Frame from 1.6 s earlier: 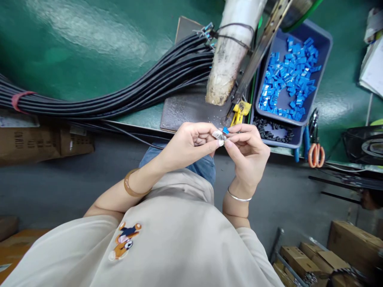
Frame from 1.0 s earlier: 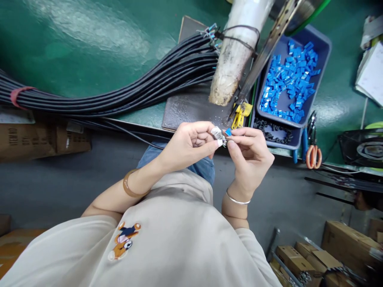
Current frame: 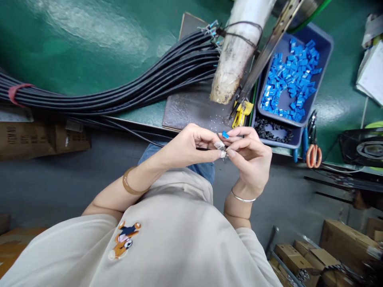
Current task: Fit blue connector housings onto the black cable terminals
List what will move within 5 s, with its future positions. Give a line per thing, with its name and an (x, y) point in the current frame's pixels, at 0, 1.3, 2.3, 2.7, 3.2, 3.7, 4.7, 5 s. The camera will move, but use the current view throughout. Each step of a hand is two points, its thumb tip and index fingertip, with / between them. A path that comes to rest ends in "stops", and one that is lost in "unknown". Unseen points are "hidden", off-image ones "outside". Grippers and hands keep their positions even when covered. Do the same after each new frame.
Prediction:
black cable with blue connector: (208, 148) (208, 145) (213, 124) (213, 120) (213, 123) stops
left hand: (226, 159)/(219, 159) (222, 149)/(216, 150) (224, 129)/(221, 131) (222, 125)/(220, 129) (222, 128)/(220, 129) (220, 127)/(213, 129) stops
right hand: (223, 150)/(226, 149) (228, 145)/(229, 146) (231, 137)/(232, 141) (232, 134)/(234, 138) (231, 136)/(234, 142) (233, 135)/(234, 140) (233, 134)/(235, 138) (233, 132)/(233, 135)

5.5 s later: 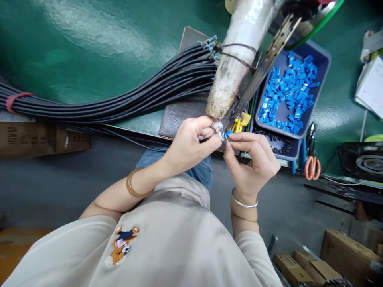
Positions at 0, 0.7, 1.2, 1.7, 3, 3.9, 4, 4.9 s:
black cable with blue connector: (209, 137) (208, 139) (209, 136) (209, 138) (207, 145) (199, 154) (202, 152) (203, 145)
left hand: (218, 138)/(207, 141) (218, 140)/(211, 144) (221, 142)/(216, 146) (222, 139)/(218, 142) (217, 148)/(216, 148) (210, 158)/(212, 158) (211, 156)/(211, 157) (216, 148)/(212, 153)
right hand: (229, 144)/(229, 149) (228, 147)/(228, 151) (228, 145)/(228, 149) (229, 143)/(228, 145) (235, 148)/(236, 151) (224, 148)/(229, 152) (240, 149)/(241, 152) (231, 155)/(234, 149)

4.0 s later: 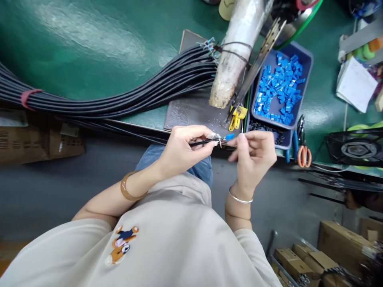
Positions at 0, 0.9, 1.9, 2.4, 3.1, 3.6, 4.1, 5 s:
black cable with blue connector: (206, 142) (206, 135) (207, 142) (206, 141) (205, 138) (209, 127) stops
left hand: (214, 144)/(214, 145) (220, 136)/(215, 142) (216, 146)/(211, 151) (217, 145)/(212, 149) (219, 139)/(215, 145) (222, 128)/(218, 133) (220, 122)/(216, 131) (220, 125)/(219, 130)
right hand: (240, 137)/(241, 140) (232, 143)/(236, 137) (222, 146)/(220, 135) (222, 145)/(219, 135) (273, 153)/(281, 146) (226, 140)/(228, 138) (228, 135)/(228, 137) (228, 135)/(229, 135)

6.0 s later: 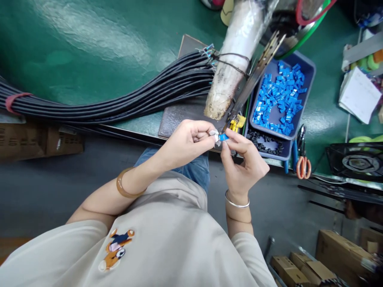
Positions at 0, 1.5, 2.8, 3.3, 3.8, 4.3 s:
black cable with blue connector: (206, 137) (203, 143) (205, 169) (187, 168) stops
black cable with bare wire ends: hidden hidden hidden (183, 93) (201, 123) (203, 119)
thin silver solder wire: hidden (245, 149) (249, 153) (292, 172) (280, 124) hidden
left hand: (218, 140)/(211, 147) (218, 146)/(212, 152) (211, 173)/(212, 179) (182, 95)/(179, 101) (182, 121)/(186, 125) (189, 119)/(197, 121)
right hand: (224, 146)/(224, 146) (254, 157)/(262, 150) (284, 165)/(289, 165) (245, 201)/(247, 177) (281, 149)/(277, 151) unknown

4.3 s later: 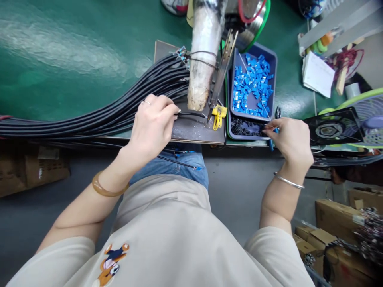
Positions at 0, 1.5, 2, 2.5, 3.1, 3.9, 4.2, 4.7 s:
black cable with bare wire ends: (189, 114) (220, 162) (182, 141) (194, 137) (198, 138) (197, 140) (195, 142) (198, 142)
thin silver solder wire: hidden (262, 124) (265, 124) (261, 123) (209, 123) (213, 127) stops
left hand: (176, 116)/(183, 117) (219, 165)/(233, 173) (188, 146)/(183, 143) (203, 139)/(199, 139) (208, 140)/(205, 145) (206, 142)/(205, 142) (207, 143)/(201, 143) (205, 142)/(205, 146)

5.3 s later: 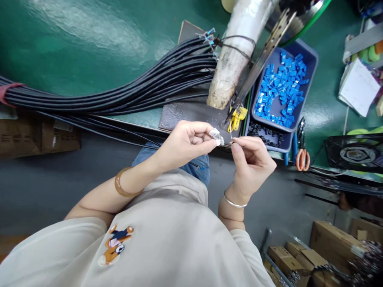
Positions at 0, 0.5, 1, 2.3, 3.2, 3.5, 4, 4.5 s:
black cable with bare wire ends: (209, 139) (209, 136) (208, 140) (208, 141) (206, 146) (209, 147) (209, 156) (200, 129)
thin silver solder wire: (230, 131) (228, 128) (225, 127) (223, 126) (230, 128) (241, 147) (293, 104) hidden
left hand: (221, 144)/(218, 147) (220, 141)/(216, 144) (220, 141)/(215, 144) (218, 144)/(218, 147) (212, 152)/(215, 146) (214, 152)/(217, 154) (212, 164)/(213, 167) (209, 136)/(206, 133)
right hand: (234, 142)/(233, 140) (227, 142)/(227, 138) (225, 141)/(226, 139) (224, 141)/(225, 140) (221, 148)/(220, 150) (250, 159)/(258, 150) (295, 133)/(302, 134) unknown

